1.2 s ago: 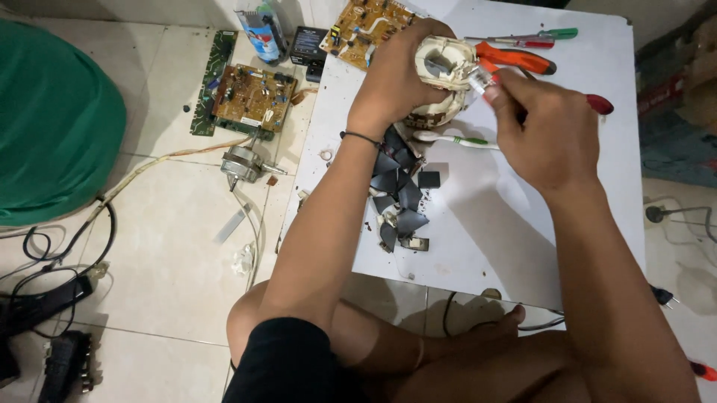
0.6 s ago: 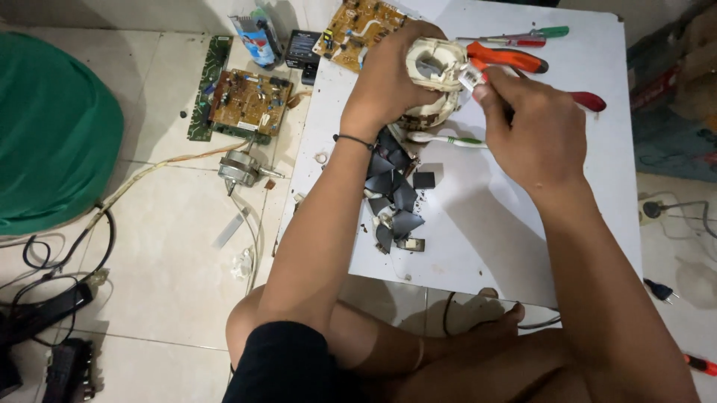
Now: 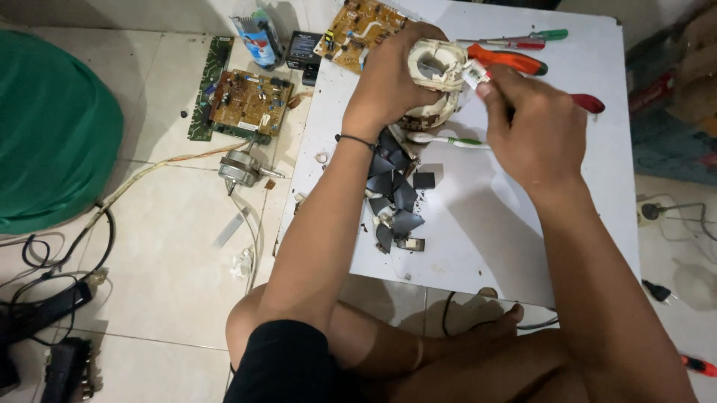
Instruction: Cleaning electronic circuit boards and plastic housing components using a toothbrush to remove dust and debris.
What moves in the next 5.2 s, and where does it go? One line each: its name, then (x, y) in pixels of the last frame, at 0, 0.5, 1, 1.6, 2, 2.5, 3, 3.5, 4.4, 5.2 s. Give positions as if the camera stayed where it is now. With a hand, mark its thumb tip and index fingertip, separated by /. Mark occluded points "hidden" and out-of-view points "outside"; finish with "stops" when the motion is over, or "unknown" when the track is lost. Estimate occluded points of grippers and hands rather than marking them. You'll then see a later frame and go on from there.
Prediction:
red utility knife: (482, 81) (481, 105) (451, 114) (448, 113) (452, 113) (452, 121) (456, 122) (460, 117) (505, 96) (563, 117)
green and white toothbrush: (451, 140) (451, 140) (451, 140) (451, 140) (451, 140) (451, 140) (451, 140) (451, 140) (451, 140) (482, 147)
left hand: (435, 97)/(440, 44) (440, 101)/(444, 13) (441, 108)/(445, 30) (439, 111)/(445, 31) (441, 112)/(447, 31) (441, 108)/(446, 32) (441, 108)/(447, 33) (440, 109)/(449, 34) (444, 111)/(450, 28) (444, 110)/(453, 28)
right hand: (493, 87)/(493, 70) (494, 106)/(496, 87) (483, 111)/(487, 95) (485, 114)/(483, 93) (488, 116)/(485, 96) (485, 124)/(485, 107) (488, 122)/(487, 107) (495, 116)/(492, 100) (495, 105)/(493, 86) (490, 166)/(486, 145)

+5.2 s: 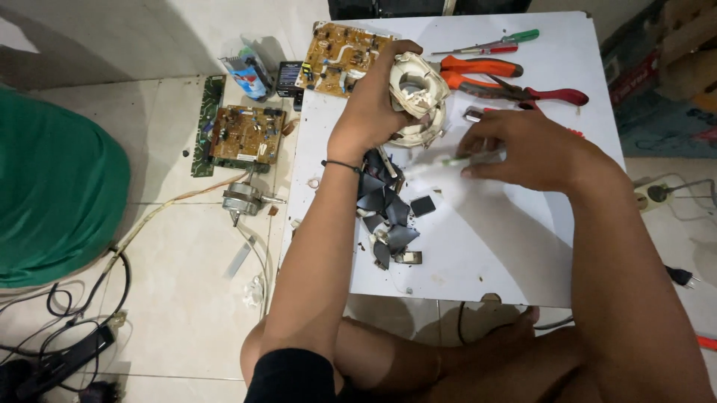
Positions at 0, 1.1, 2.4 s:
green and white toothbrush: (459, 159) (452, 134) (450, 146)
right hand: (474, 175)/(468, 155) (468, 187)/(465, 141) (464, 199)/(464, 154)

